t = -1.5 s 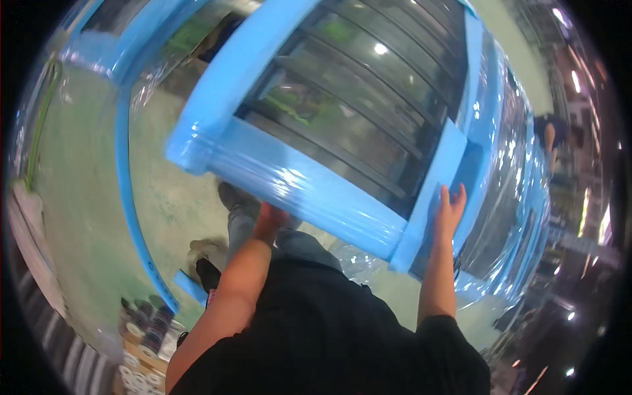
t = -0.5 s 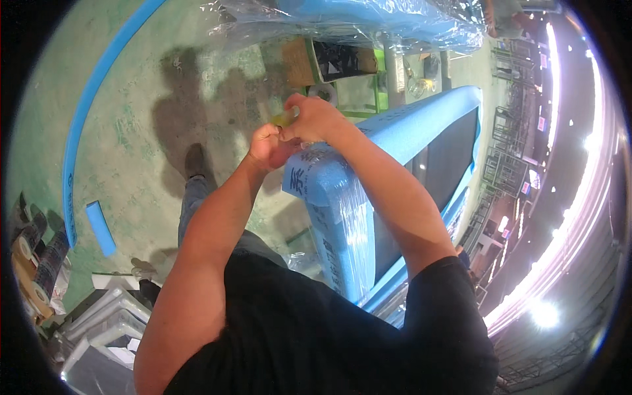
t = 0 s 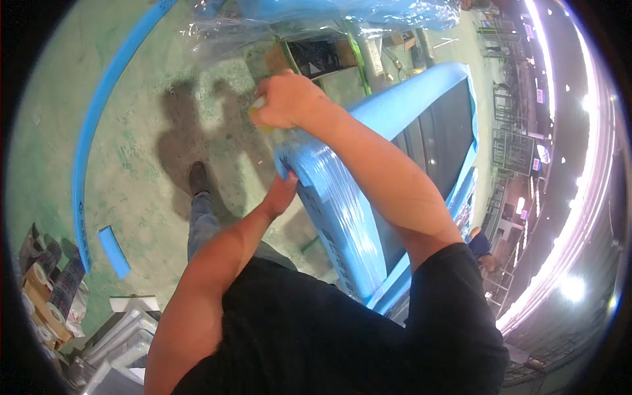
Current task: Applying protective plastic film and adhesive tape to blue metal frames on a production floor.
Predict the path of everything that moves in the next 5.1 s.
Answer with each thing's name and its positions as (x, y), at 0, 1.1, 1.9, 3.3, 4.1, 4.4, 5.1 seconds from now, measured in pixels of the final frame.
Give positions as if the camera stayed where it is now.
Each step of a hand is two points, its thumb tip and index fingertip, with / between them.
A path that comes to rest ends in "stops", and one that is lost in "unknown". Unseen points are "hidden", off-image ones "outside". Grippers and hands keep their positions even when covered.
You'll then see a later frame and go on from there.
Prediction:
roll of clear yellowish tape: (259, 112) (406, 291) hidden (240, 111) (311, 95) (332, 92) (312, 106)
left hand: (295, 172)/(302, 160) (272, 158)/(282, 144) (281, 248)/(283, 245) (238, 114)/(230, 96) (308, 92)/(303, 84) (286, 95)/(292, 89) (298, 95)/(309, 91)
right hand: (260, 117)/(265, 98) (399, 304)/(421, 282) (333, 283)/(335, 272) (328, 305)/(324, 284) (312, 99)/(307, 89) (331, 92)/(325, 82) (311, 109)/(308, 88)

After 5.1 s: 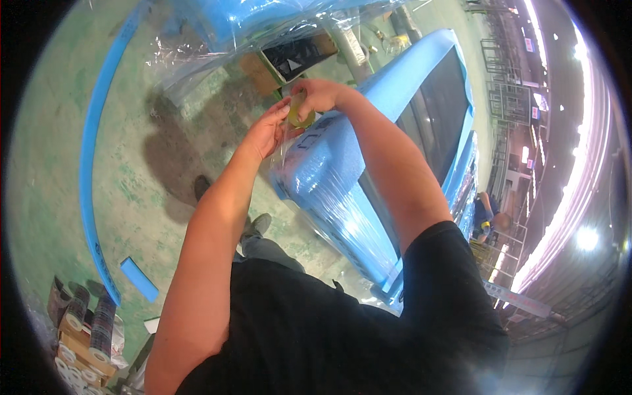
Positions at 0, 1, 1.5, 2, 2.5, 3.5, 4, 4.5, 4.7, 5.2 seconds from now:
roll of clear yellowish tape: (300, 113) hidden hidden hidden (365, 275) (428, 269) (301, 208) (267, 151) (275, 146) (253, 136)
left hand: (284, 105)/(294, 97) (287, 165)/(289, 163) (240, 178)/(241, 180) (250, 151)/(249, 154) (231, 138)/(234, 141) (254, 140)/(276, 134) (295, 210)/(292, 178) (276, 169)/(268, 125) (279, 161)/(277, 122) (250, 128)/(260, 120)
right hand: (300, 117)/(293, 93) (275, 242)/(277, 230) (275, 240)/(281, 232) (323, 247)/(328, 240) (363, 282)/(368, 271) (417, 283)/(442, 253) (299, 230)/(306, 189) (288, 183)/(310, 130) (313, 204)/(333, 166) (412, 258)/(419, 257)

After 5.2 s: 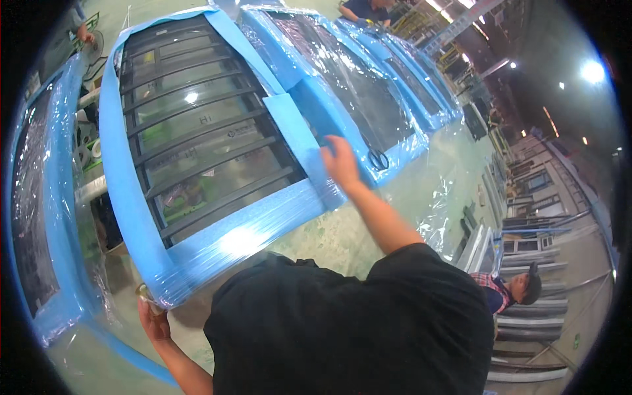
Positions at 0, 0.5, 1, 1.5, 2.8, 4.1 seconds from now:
roll of clear yellowish tape: (150, 296) (144, 304) (145, 296) (146, 303) (179, 308) (158, 306)
black-handled scissors: (375, 156) (378, 150) (332, 231) (206, 331) (187, 330) (240, 343)
left hand: (142, 302)/(142, 286) (144, 305)/(135, 294) (148, 299)/(147, 280) (145, 302)/(147, 290) (180, 310)/(178, 295) (144, 306)/(157, 295)
right hand: (323, 151)/(328, 139) (381, 157)/(384, 150) (323, 212)/(323, 194) (203, 340)/(212, 327) (185, 342)/(201, 318) (242, 353)/(245, 339)

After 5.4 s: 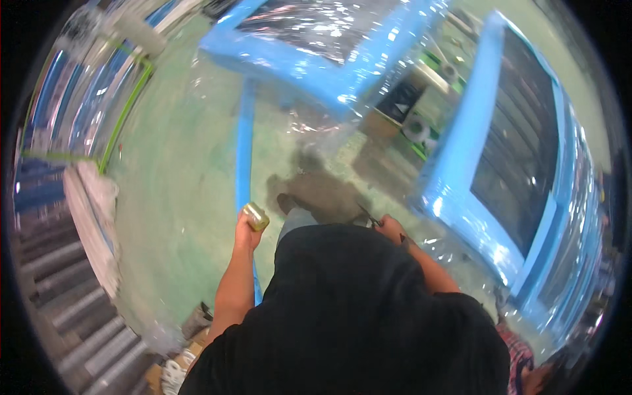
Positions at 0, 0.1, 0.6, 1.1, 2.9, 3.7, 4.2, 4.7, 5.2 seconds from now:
roll of clear yellowish tape: (256, 216) (253, 208) (217, 233) hidden (180, 97) (179, 96) (169, 104) (180, 47) (268, 32)
black-handled scissors: (375, 221) (372, 222) (299, 192) (249, 171) (214, 91) (448, 113) (480, 151) (477, 146) (473, 141)
left hand: (250, 215)/(249, 204) (247, 209)/(247, 196) (207, 222)/(214, 220) (204, 240)/(209, 237) (183, 94)/(185, 94) (182, 98)/(178, 100) (173, 93)/(172, 96) (179, 41)/(177, 39) (262, 32)/(284, 16)
right hand: (373, 227)/(381, 226) (369, 226)/(378, 224) (301, 199)/(311, 191) (249, 177)/(254, 166) (204, 98)/(211, 89) (435, 114)/(450, 128) (483, 163)/(487, 165) (472, 120)/(484, 124) (251, 44)/(282, 14)

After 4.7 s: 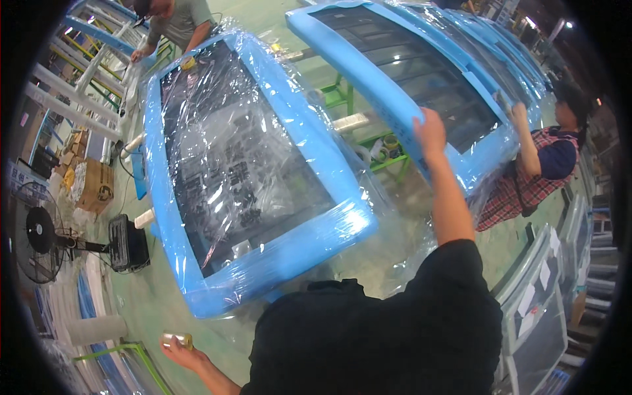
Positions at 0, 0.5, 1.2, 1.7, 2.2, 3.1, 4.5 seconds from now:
roll of clear yellowish tape: (178, 342) (274, 269) (418, 101) (415, 105) (408, 105) (326, 113) (248, 174)
left hand: (172, 341)/(164, 338) (277, 276)/(246, 236) (260, 292)/(258, 280) (255, 293)/(254, 283) (269, 284)/(269, 275) (262, 290)/(264, 283) (268, 291)/(270, 283)
right hand: (413, 120)/(419, 112) (276, 291)/(260, 242) (417, 94)/(424, 107) (423, 94)/(427, 110) (401, 105)/(417, 96) (324, 117)/(331, 105) (347, 116)/(338, 119)

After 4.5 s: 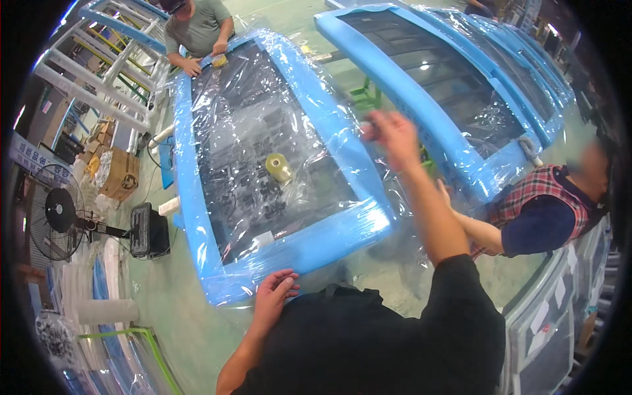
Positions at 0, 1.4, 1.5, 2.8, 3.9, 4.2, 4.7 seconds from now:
large clear plastic film sheet: (269, 163) (285, 188) (284, 189) (300, 202) (302, 208) (300, 212) (293, 208)
left hand: (287, 280)/(290, 273) (230, 323)/(235, 322) (228, 330)/(233, 326) (249, 359)/(252, 355) (250, 369)/(248, 372) (246, 369)/(244, 370) (245, 372)/(242, 372)
right hand: (376, 116)/(368, 119) (425, 259)/(427, 253) (413, 267)/(421, 250) (469, 212)/(470, 209) (479, 216)/(478, 214) (489, 203)/(486, 203) (477, 213)/(475, 212)

